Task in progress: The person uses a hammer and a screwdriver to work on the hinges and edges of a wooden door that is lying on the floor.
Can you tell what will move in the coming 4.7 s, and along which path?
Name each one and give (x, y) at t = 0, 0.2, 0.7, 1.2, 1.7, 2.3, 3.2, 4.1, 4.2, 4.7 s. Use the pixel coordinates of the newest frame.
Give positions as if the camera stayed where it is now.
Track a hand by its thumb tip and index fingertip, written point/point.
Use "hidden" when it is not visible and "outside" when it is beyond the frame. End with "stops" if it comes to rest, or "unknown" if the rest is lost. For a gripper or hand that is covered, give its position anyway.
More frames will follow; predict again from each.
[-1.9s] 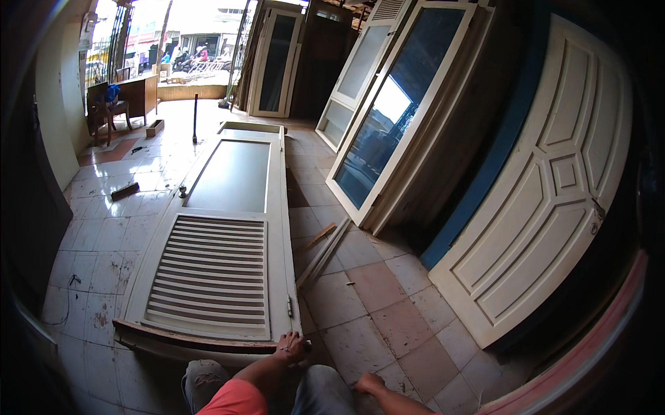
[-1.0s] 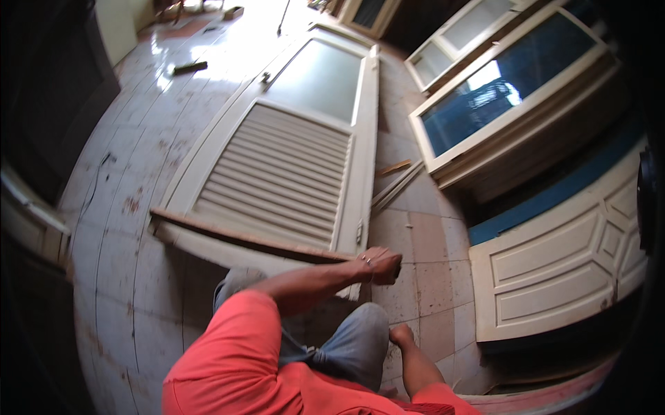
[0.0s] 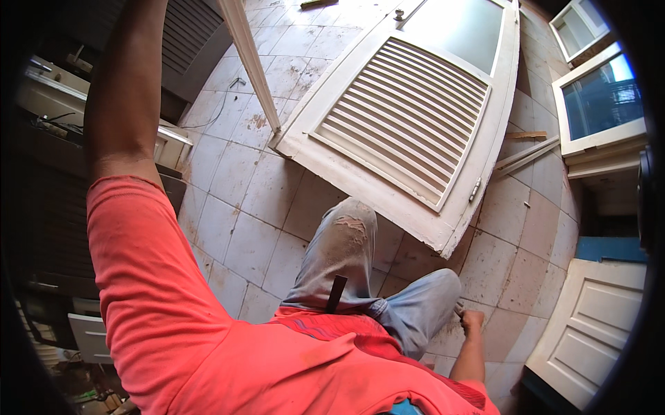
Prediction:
long white wooden strip: (249, 57) (186, 61) (173, 177) (185, 195) (127, 243) (79, 295) (107, 317) hidden hidden hidden
claw hammer: (458, 309) (451, 310) (440, 369) (430, 346) hidden hidden (190, 339) (239, 328) (237, 307) hidden
left hand: outside outside (114, 214)/(113, 216) (151, 254)/(151, 259) (107, 258)/(114, 261) (76, 301)/(81, 301) (81, 321)/(86, 324) unknown
right hand: (461, 316)/(462, 316) (451, 319)/(459, 321) (439, 387)/(452, 384) (431, 369)/(444, 363) outside/(372, 411) (222, 342)/(239, 331) (181, 340)/(202, 342) (225, 316)/(254, 333) (224, 298)/(255, 319) (244, 234)/(266, 260)

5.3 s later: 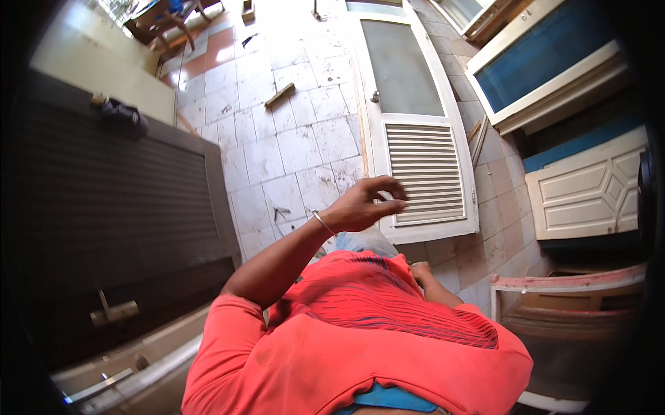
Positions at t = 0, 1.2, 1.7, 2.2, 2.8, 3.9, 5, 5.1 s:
white louvered door with glass panel: (416, 122) (416, 122) (416, 122) (416, 122) (416, 122) (416, 122) (416, 122) (385, 106)
claw hammer: hidden (382, 126) hidden hidden (346, 100) (335, 136) (330, 132) (330, 132)
left hand: (403, 207)/(403, 203) (262, 104)/(262, 107) (285, 48)/(283, 51) (292, 31)/(289, 35) (345, 23)/(347, 26) (332, 46)/(334, 44) (337, 46)/(336, 45) (338, 46)/(337, 44)
right hand: (402, 269)/(411, 270) (383, 119)/(386, 130) (362, 107)/(365, 109) (366, 86)/(370, 88) (337, 85)/(350, 88) (338, 126)/(340, 135) (373, 102)/(373, 104) (374, 99)/(374, 101)

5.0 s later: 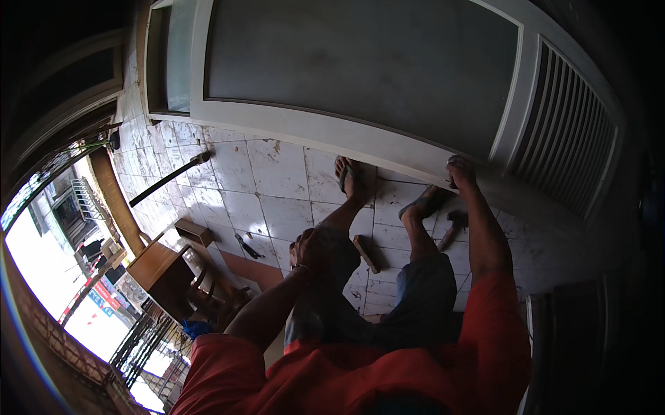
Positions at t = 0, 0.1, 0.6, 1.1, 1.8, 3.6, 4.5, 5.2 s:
white louvered door with glass panel: (416, 78) (411, 86) (424, 83) (458, 79) outside hidden (611, 64) hidden
left hand: (336, 245)/(323, 231) (336, 246)/(321, 231) (320, 165)/(337, 163) (314, 120)/(345, 113) unknown
right hand: (450, 167)/(452, 167) (449, 168)/(451, 168) (474, 186)/(477, 182) (502, 208)/(535, 184) unknown

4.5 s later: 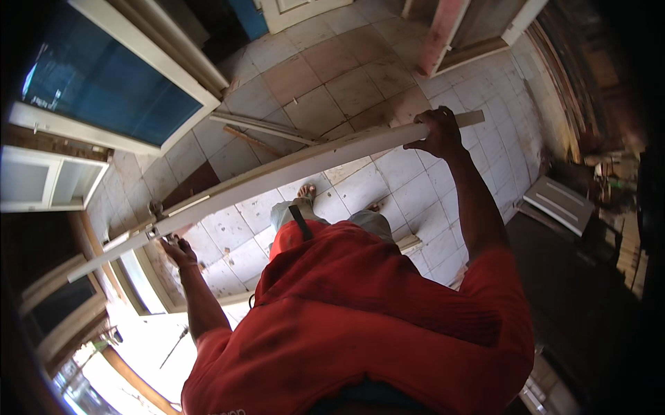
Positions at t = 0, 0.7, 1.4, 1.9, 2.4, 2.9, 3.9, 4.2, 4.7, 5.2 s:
white louvered door with glass panel: (281, 174) (233, 176) (270, 153) (268, 138) (245, 124) (241, 116) (241, 119) (241, 128) (241, 110) (241, 110)
left hand: (157, 239)/(167, 231) (395, 131)/(372, 132) (404, 122)/(380, 131) (440, 184)/(437, 184) (449, 182)/(448, 184) (464, 137)/(464, 145) (464, 164)/(463, 169) (464, 174)/(465, 175) (436, 200)/(431, 203) (460, 206)/(452, 213)
right hand: (411, 147)/(418, 120) (416, 124)/(416, 104) (451, 104)/(439, 89) (428, 72)/(416, 64) (388, 28)/(383, 28) (363, 20)/(361, 18) (371, 19)/(366, 4) (383, 40)/(374, 29) (433, 86)/(423, 80) (480, 98)/(477, 96)

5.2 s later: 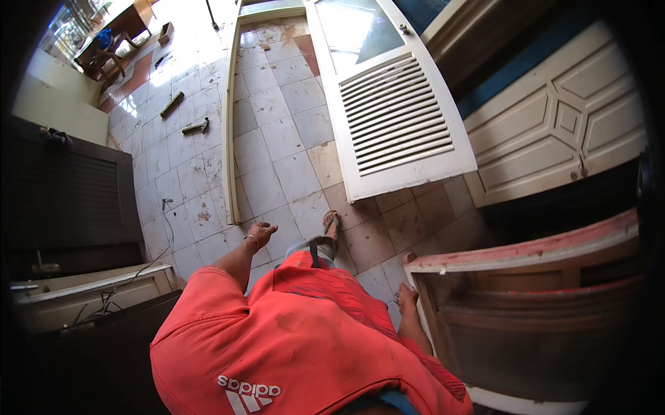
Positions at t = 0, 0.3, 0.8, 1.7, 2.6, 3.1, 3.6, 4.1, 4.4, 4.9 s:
left hand: (276, 227)/(267, 226) (258, 245)/(252, 240) (210, 237)/(211, 234) (186, 284)/(186, 280) (284, 370)/(277, 366) (410, 361)/(407, 356) (424, 404)/(421, 400) (443, 403)/(440, 402) (472, 411)/(471, 409) (465, 409)/(460, 409)
right hand: (399, 283)/(399, 284) (349, 347)/(350, 348) (307, 329)/(310, 329) (286, 355)/(294, 352) (304, 405)/(301, 402) outside outside outside outside outside

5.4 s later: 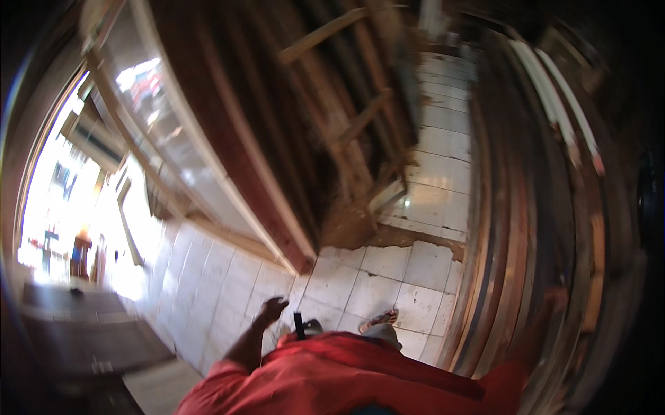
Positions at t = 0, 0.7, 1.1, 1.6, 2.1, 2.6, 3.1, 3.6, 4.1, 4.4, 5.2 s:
blue-handled screwdriver: (434, 349) (218, 351) (175, 345) (133, 316) (128, 281) (115, 254) (107, 234) (117, 225) (126, 217) (113, 206) (122, 212)
left hand: (288, 305)/(283, 298) (215, 350)/(222, 346) (179, 352)/(184, 349) (142, 330)/(145, 328) (123, 314)/(125, 314) (124, 302)/(127, 303) (126, 293)/(128, 295) (113, 272)/(115, 274) (107, 246)/(109, 249) (107, 228)/(108, 231) (126, 195)/(128, 195)
right hand: (555, 283)/(561, 286) (238, 346)/(243, 344) (185, 339)/(189, 340) (138, 314)/(145, 314) (136, 279)/(142, 279) (178, 260)/(182, 257) (117, 234)/(121, 233) (135, 231)/(137, 233) (127, 217)/(128, 217) (118, 209)/(120, 211) (129, 218)/(131, 219)

